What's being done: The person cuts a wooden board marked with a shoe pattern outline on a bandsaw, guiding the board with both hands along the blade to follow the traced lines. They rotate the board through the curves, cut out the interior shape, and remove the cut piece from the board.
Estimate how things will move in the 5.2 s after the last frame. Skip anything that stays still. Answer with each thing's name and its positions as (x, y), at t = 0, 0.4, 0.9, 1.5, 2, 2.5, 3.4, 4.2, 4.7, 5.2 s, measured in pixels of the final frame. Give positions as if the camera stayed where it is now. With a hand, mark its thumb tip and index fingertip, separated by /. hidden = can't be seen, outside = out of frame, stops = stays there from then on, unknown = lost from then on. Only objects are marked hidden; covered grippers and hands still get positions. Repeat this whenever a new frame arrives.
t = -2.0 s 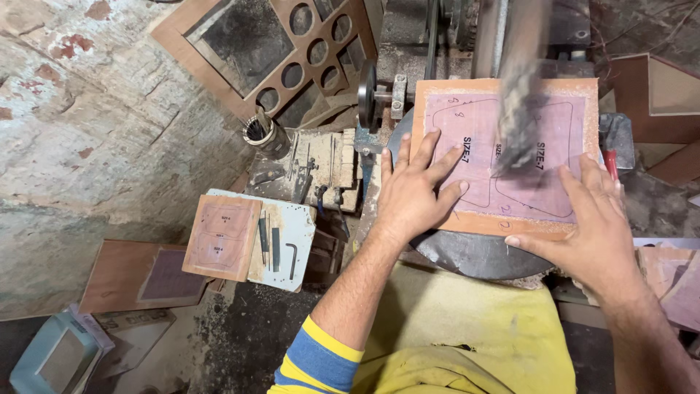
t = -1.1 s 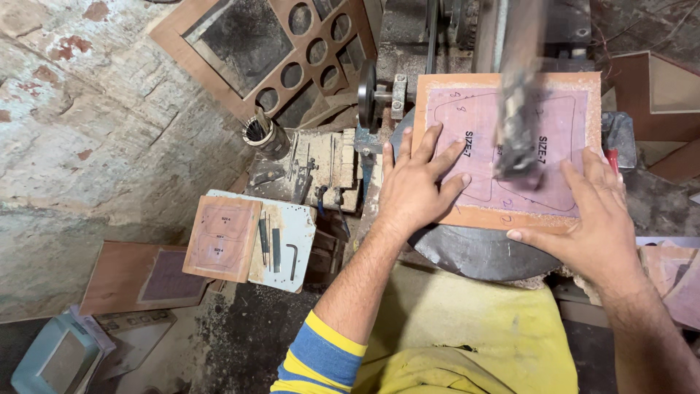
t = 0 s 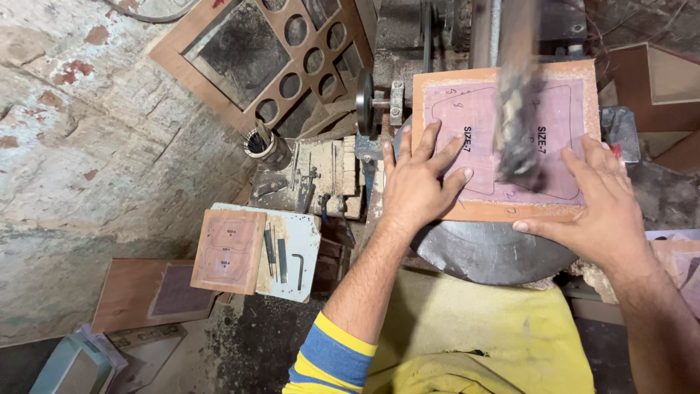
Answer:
wooden board with pink SIZE-7 pattern: (505, 141) (508, 139) (505, 136) (501, 134) (493, 133) (475, 136) (449, 157) (442, 180) stops
left hand: (468, 174)/(460, 141) (471, 171)/(463, 138) (469, 171)/(461, 138) (468, 172)/(455, 136) (459, 173)/(446, 142) (448, 189)/(434, 154) (455, 226)/(431, 185) (471, 264)/(449, 213) (401, 232)/(355, 192) (398, 228)/(373, 194)
right hand: (520, 231)/(569, 153) (523, 228)/(573, 152) (523, 225)/(573, 150) (526, 217)/(568, 162) (487, 238)/(535, 187) (495, 221)/(533, 166) (512, 205)/(519, 168) (530, 193)/(519, 167) (528, 186)/(523, 178) (525, 178)/(522, 174)

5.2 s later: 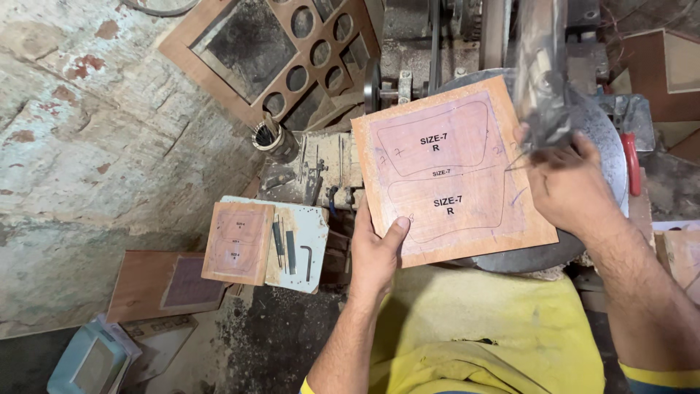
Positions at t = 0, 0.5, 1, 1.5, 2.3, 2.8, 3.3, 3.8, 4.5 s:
wooden board with pink SIZE-7 pattern: (448, 172) (450, 172) (450, 168) (449, 164) (450, 161) (450, 157) (448, 158) (447, 167) (446, 170)
left hand: (406, 220)/(380, 186) (405, 219)/(382, 186) (405, 213)/(380, 181) (405, 212)/(378, 179) (407, 208)/(378, 179) (407, 207)/(376, 180) (409, 206)/(378, 179) (408, 219)/(377, 191) (408, 222)/(376, 193)
right hand: (534, 170)/(532, 166) (517, 253)/(541, 180) (517, 249)/(540, 174) (520, 244)/(539, 168) (520, 237)/(535, 172) (523, 231)/(540, 162) (524, 228)/(538, 162) (526, 235)/(536, 176) (527, 238)/(537, 179)

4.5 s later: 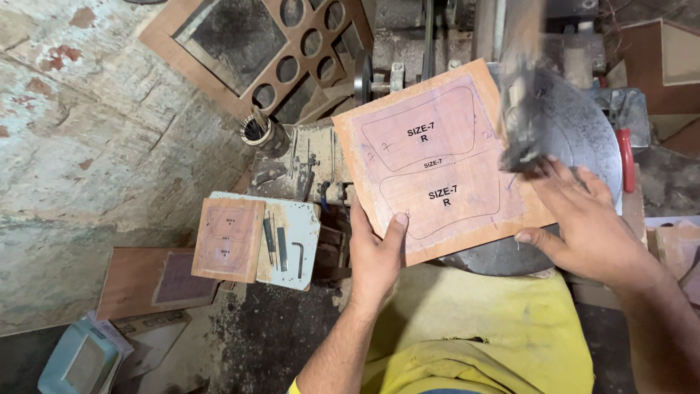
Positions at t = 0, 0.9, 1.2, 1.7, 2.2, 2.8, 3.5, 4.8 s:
wooden board with pink SIZE-7 pattern: (440, 164) (439, 156) (438, 152) (439, 146) (441, 139) (442, 136) (439, 131) (431, 146)
left hand: (400, 217)/(368, 188) (402, 207)/(369, 180) (401, 204)/(369, 175) (402, 198)/(369, 171) (404, 192)/(370, 164) (404, 189)/(371, 163) (406, 186)/(372, 160) (394, 145)/(361, 101)
right hand: (520, 233)/(531, 174) (519, 222)/(534, 163) (519, 219)/(532, 158) (519, 213)/(525, 163) (521, 206)/(535, 158) (521, 201)/(532, 153) (521, 193)/(529, 138) (490, 198)/(522, 147)

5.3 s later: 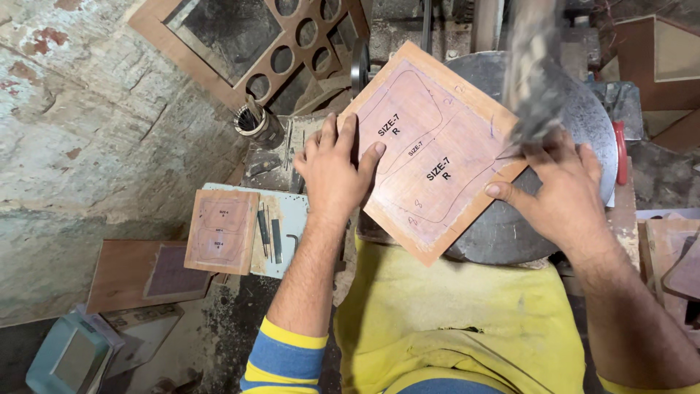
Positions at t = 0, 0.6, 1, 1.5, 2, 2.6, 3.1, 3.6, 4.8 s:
wooden board with pink SIZE-7 pattern: (422, 153) (418, 174) (423, 188) (430, 197) (436, 202) (435, 202) (437, 199) (438, 196) (440, 183)
left hand: (380, 151)/(350, 117) (367, 190)/(339, 161) (360, 213)/(339, 190) (363, 235)/(348, 217) (375, 258)/(346, 228) (373, 247)/(340, 215) (375, 243)/(344, 212) (375, 240)/(345, 207) (375, 222)/(345, 188)
right hand: (491, 191)/(518, 139) (505, 187)/(519, 148) (511, 179)/(521, 141) (519, 166)/(518, 138) (520, 155)/(519, 135) (524, 165)/(516, 147) (521, 157)/(525, 154) (525, 154)/(519, 125) (524, 155)/(517, 133)

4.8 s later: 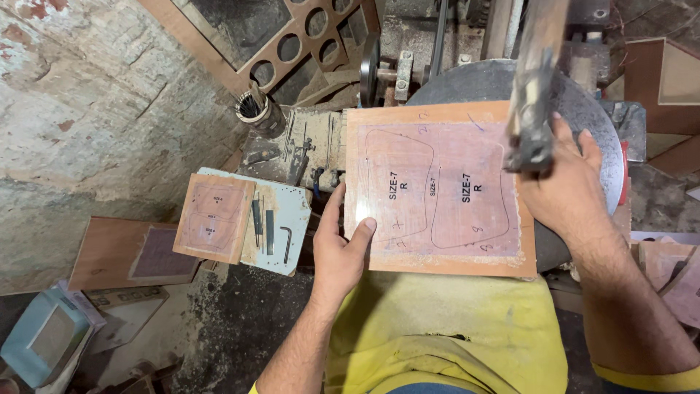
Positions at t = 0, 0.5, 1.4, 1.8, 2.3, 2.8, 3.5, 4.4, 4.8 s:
wooden board with pink SIZE-7 pattern: (439, 187) (441, 183) (441, 172) (440, 168) (442, 162) (441, 160) (441, 153) (445, 140) (445, 136)
left hand: (371, 221)/(343, 184) (372, 215)/(344, 178) (371, 197)/(345, 159) (369, 190)/(346, 155) (370, 186)/(348, 151) (383, 193)/(355, 150) (478, 250)/(466, 189) (473, 239)/(467, 177) (472, 236)/(467, 173)
right hand: (524, 166)/(519, 143) (524, 153)/(523, 147) (530, 161)/(534, 138) (527, 152)/(527, 122) (531, 146)/(540, 124) (526, 159)/(529, 127) (520, 154)/(529, 119) (524, 150)/(559, 98) (524, 152)/(554, 98)

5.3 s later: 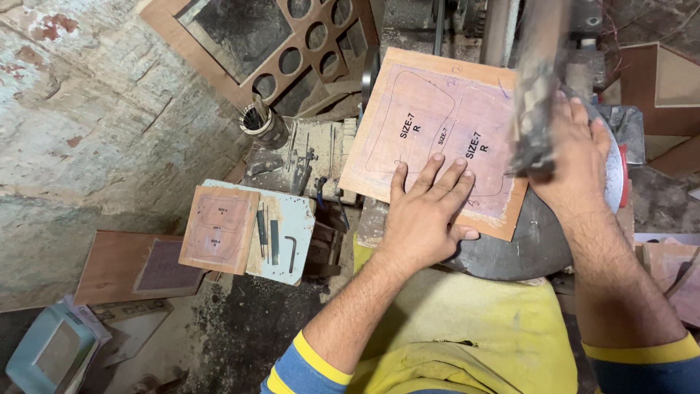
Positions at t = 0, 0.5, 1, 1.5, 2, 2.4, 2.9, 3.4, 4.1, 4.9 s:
wooden board with pink SIZE-7 pattern: (447, 139) (448, 135) (446, 136) (443, 133) (442, 137) (444, 131) (438, 138) (434, 139) (426, 153) (423, 173)
left hand: (474, 237)/(469, 174) (476, 234)/(471, 171) (481, 232)/(470, 171) (475, 231)/(468, 168) (470, 237)/(465, 173) (475, 229)/(468, 165) (483, 233)/(467, 173) (489, 226)/(464, 169) (494, 232)/(461, 179) (470, 185)/(494, 157)
right hand: (519, 147)/(543, 104) (532, 156)/(541, 128) (529, 138)/(540, 101) (521, 175)/(526, 146) (514, 196)/(519, 171) (515, 187)/(523, 162) (520, 186)/(523, 162) (522, 179)/(525, 162) (517, 172)/(506, 145) (524, 164)/(527, 139)

